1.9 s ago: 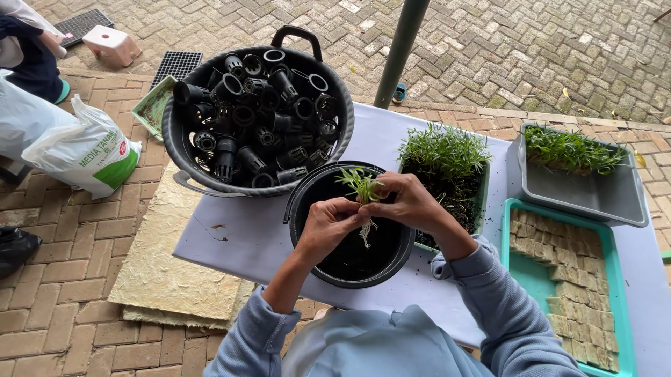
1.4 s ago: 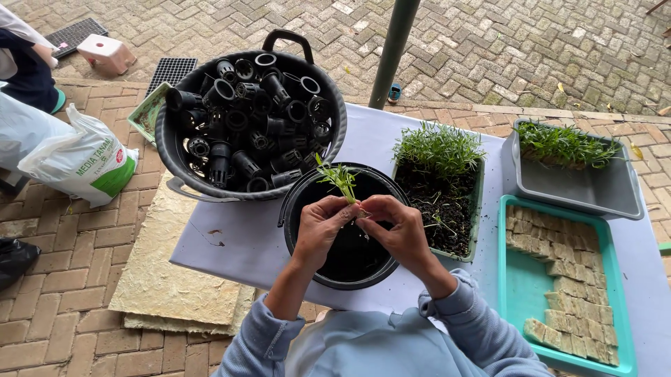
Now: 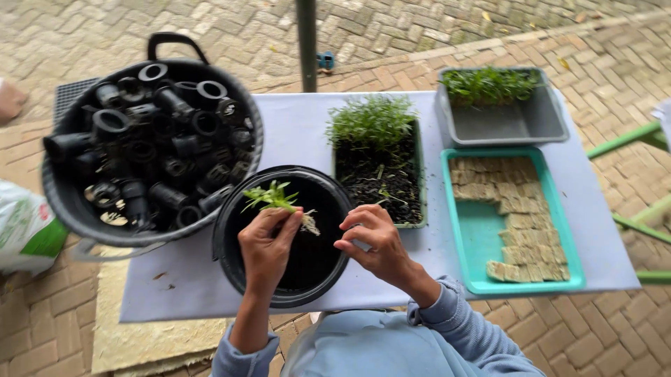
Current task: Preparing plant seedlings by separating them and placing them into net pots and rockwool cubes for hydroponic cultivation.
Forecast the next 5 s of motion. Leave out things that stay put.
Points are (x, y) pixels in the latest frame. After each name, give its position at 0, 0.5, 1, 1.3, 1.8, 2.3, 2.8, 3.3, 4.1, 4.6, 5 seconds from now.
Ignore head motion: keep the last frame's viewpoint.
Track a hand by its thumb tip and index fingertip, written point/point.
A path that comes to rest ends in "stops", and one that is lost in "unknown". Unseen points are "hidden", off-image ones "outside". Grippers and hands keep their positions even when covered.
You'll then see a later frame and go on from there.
bunch of green seedlings with white roots: (276, 200) (333, 198) (321, 208) (301, 215) (247, 225) (254, 223) (262, 220) (263, 219) (248, 215) (236, 215) (236, 217)
tan rockwool cube: (496, 270) (496, 270) (496, 270) (496, 270) (496, 270) (496, 270) (497, 270) (487, 243) hidden hidden hidden
left hand: (301, 215)/(301, 209) (355, 214)/(353, 208) (346, 222)/(344, 218) (327, 226)/(324, 223) (269, 228)/(265, 224) (274, 227)/(267, 223) (282, 226)/(276, 222) (284, 225)/(277, 222) (256, 219)/(250, 220) (251, 218)/(247, 222) (257, 219)/(252, 220)
right hand: (337, 247)/(340, 232) (366, 241)/(368, 232) (350, 238)/(353, 227) (336, 240)/(339, 234) (340, 243)/(346, 226) (477, 238)/(479, 228) (493, 277)/(489, 260) (483, 248)/(485, 244) (300, 227)/(296, 225) (300, 230)/(297, 234) (312, 228)/(293, 217)

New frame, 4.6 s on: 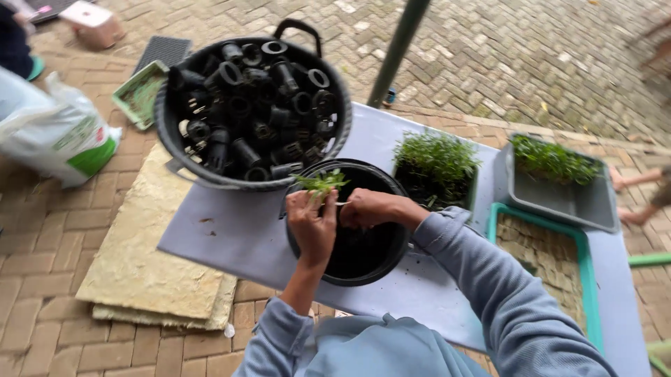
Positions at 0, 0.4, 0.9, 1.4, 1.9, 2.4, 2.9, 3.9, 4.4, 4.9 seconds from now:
bunch of green seedlings with white roots: (322, 184) (322, 186) (363, 202) (363, 206) (361, 205) (352, 202) (355, 202) (358, 202) (351, 201) (367, 203)
tan rockwool cube: hidden hidden (391, 214) (389, 217) (384, 220) (390, 217) (396, 216) (399, 219) (387, 226) (390, 230)
left hand: (334, 191)/(329, 194) (339, 194)/(334, 193) (368, 216)/(365, 208) (369, 219)/(366, 213) (366, 218)/(362, 214) (362, 217)/(358, 213) (371, 225)/(368, 220) (371, 222)/(372, 215) (365, 220)/(366, 214) (377, 238)/(375, 219)
right hand: (352, 222)/(348, 225) (365, 225)/(351, 209) (377, 221)/(373, 201) (374, 225)/(379, 207) (379, 223)/(376, 210) (377, 227)/(376, 204) (381, 220)/(380, 205) (385, 223)/(391, 209) (377, 233)/(374, 224) (377, 237)/(380, 218)

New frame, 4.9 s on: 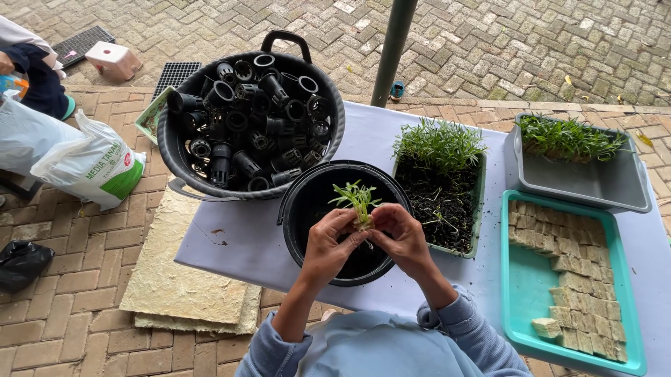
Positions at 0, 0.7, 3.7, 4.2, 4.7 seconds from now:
bunch of green seedlings with white roots: (356, 200) (380, 217) (564, 157) (597, 126) (597, 126)
right hand: (370, 233)/(372, 213) (365, 235)/(362, 226) (557, 172)/(561, 169) (599, 164)/(605, 151) (566, 256)/(567, 251)

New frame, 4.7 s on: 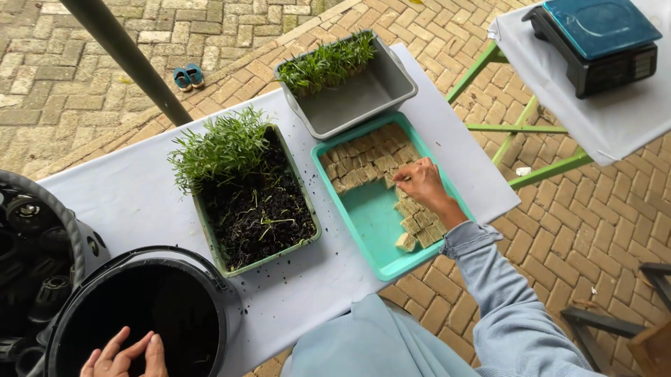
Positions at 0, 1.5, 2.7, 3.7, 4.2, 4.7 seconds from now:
tan rockwool cube: (401, 186) (165, 306) (143, 315) (159, 315) (162, 319) (164, 319)
left hand: (150, 341)/(146, 353) (111, 353)/(106, 340) (138, 322)/(147, 315) (157, 325)/(160, 322) (161, 328)/(161, 324) (162, 329)/(162, 325)
right hand: (397, 188)/(396, 183) (178, 311)/(163, 310) (144, 324)/(127, 314) (173, 308)/(163, 299) stops

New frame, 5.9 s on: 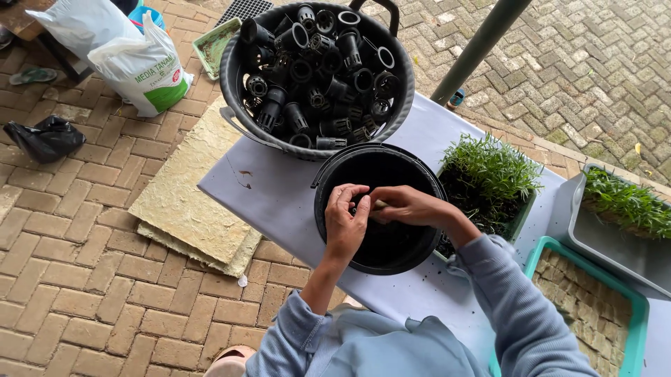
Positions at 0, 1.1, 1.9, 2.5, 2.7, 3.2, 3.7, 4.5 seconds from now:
tan rockwool cube: (377, 205) (380, 206) (380, 217) (378, 220) (379, 219) (380, 215) (379, 218) hidden
single thin green seedling: hidden hidden hidden hidden hidden hidden (531, 198) (473, 229)
left hand: (369, 196)/(368, 191) (385, 213)/(374, 215) (383, 223)/(382, 204) (378, 216)/(379, 206) (380, 216)/(380, 208) (383, 219)/(381, 206) (383, 217)/(380, 209) (459, 321)/(454, 309)
right hand: (376, 216)/(369, 206) (388, 221)/(382, 194) (395, 221)/(397, 213) (458, 244)/(466, 243) (480, 228)/(487, 228) (485, 197)/(494, 196) (524, 197)/(523, 196) (476, 230)/(472, 227)

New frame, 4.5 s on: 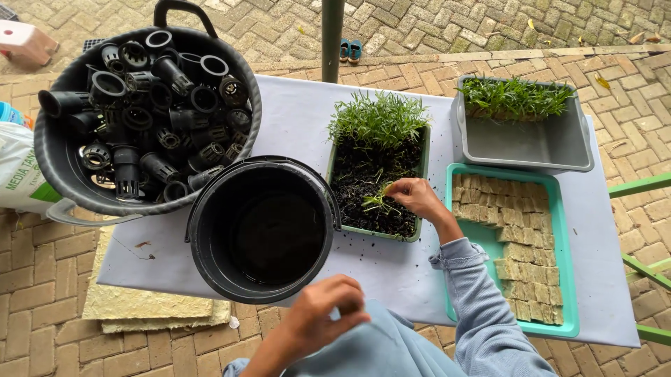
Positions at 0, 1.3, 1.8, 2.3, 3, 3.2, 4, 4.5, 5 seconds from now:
small bunch of green seedlings: hidden (387, 147) (389, 167) (399, 172) (357, 159) (351, 157) (345, 160) (355, 171) (357, 169)
left hand: (364, 312)/(356, 302) (371, 309)/(372, 289) (351, 217)/(355, 210) (374, 184)/(374, 177) (356, 177)/(360, 177) (353, 177)/(357, 177) (351, 176)/(354, 178) (361, 185)/(363, 184) (365, 191)/(366, 186)
right hand: (390, 194)/(386, 191) (399, 153)/(398, 153) (394, 172)/(395, 169) (398, 179)/(395, 168) (392, 166)/(395, 161) (385, 153)/(390, 150) (390, 172)/(391, 170) (372, 181)/(367, 169) (365, 186)/(362, 181)

